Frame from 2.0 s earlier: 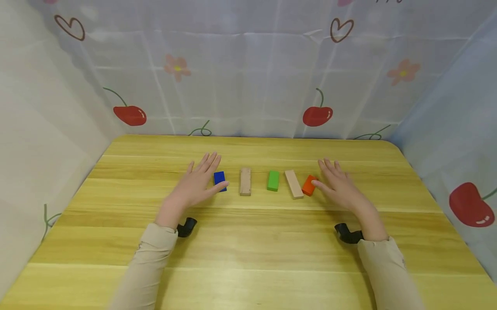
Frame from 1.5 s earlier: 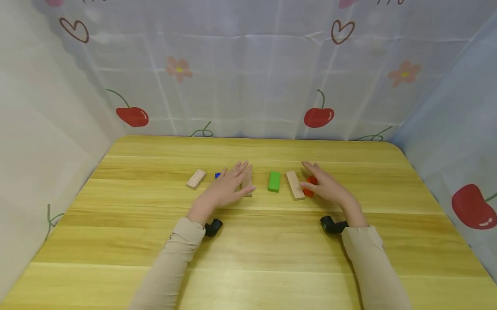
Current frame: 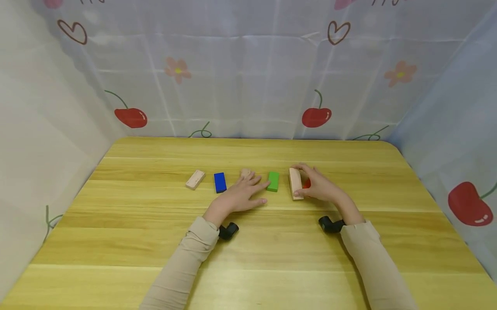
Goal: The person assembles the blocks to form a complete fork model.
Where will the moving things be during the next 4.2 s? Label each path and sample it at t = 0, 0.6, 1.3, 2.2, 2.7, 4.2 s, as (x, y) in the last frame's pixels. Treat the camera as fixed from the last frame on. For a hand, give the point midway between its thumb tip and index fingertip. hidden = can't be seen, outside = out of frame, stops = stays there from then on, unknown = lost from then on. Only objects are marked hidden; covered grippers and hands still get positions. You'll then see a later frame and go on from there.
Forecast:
long natural wood block: (296, 183) (297, 185) (287, 187) (270, 223) (266, 235) (267, 238)
right hand: (294, 180) (296, 174) (290, 173) (270, 206) (266, 218) (269, 241)

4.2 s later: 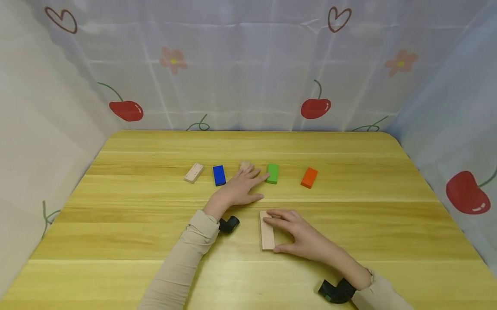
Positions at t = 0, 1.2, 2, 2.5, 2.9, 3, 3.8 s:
long natural wood block: (245, 173) (247, 174) (247, 171) (247, 169) (248, 168) (248, 168) (263, 185)
left hand: (268, 185) (253, 167) (251, 170) (247, 171) (246, 171) (246, 171) (257, 188)

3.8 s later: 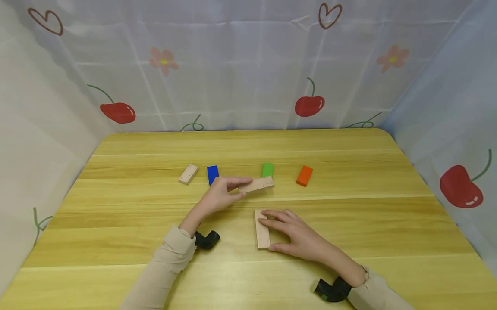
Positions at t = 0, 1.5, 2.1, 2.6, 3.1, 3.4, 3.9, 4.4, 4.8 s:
long natural wood block: (257, 185) (260, 203) stops
left hand: (252, 187) (257, 205) (258, 206) (258, 205) (262, 206) stops

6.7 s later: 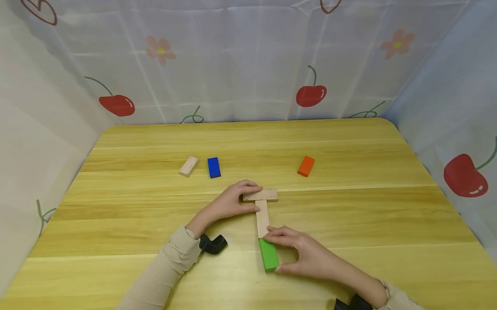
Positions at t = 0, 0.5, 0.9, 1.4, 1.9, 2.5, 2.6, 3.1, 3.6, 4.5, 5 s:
green block: (269, 254) (267, 254) (266, 247) stops
orange block: (306, 166) (306, 166) (306, 166) (306, 166) (306, 166) (306, 166) (306, 166) (307, 165) (298, 165) (279, 168) (280, 169)
left hand: (263, 199) (263, 198) (263, 194) (264, 191) (263, 191) (272, 210) (272, 211) unknown
right hand: (269, 254) (268, 254) (267, 248) (266, 244) (275, 227) (306, 165) (307, 163) (309, 164) (299, 164) (281, 167) (282, 164)

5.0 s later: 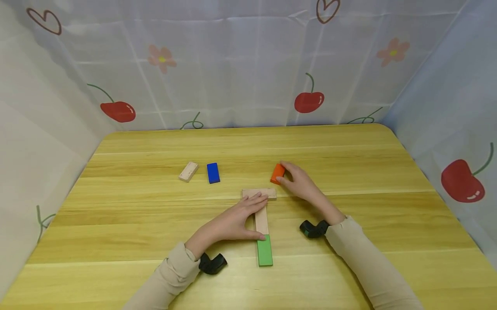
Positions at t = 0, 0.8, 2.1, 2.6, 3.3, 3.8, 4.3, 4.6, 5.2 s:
blue block: (214, 173) (214, 173) (214, 173) (213, 173) (217, 171) (238, 172) (255, 172) (256, 175) (258, 178)
right hand: (281, 169) (279, 175) (262, 223) (263, 224) unknown

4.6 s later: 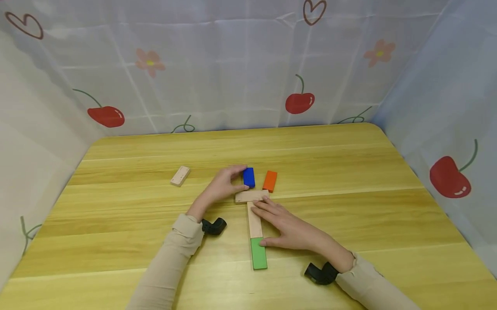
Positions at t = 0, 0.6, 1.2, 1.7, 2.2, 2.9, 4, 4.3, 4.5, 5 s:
short natural wood block: (180, 176) (180, 176) (180, 176) (180, 176) (180, 176) (181, 176) (209, 174) (225, 175) (228, 176) (235, 181)

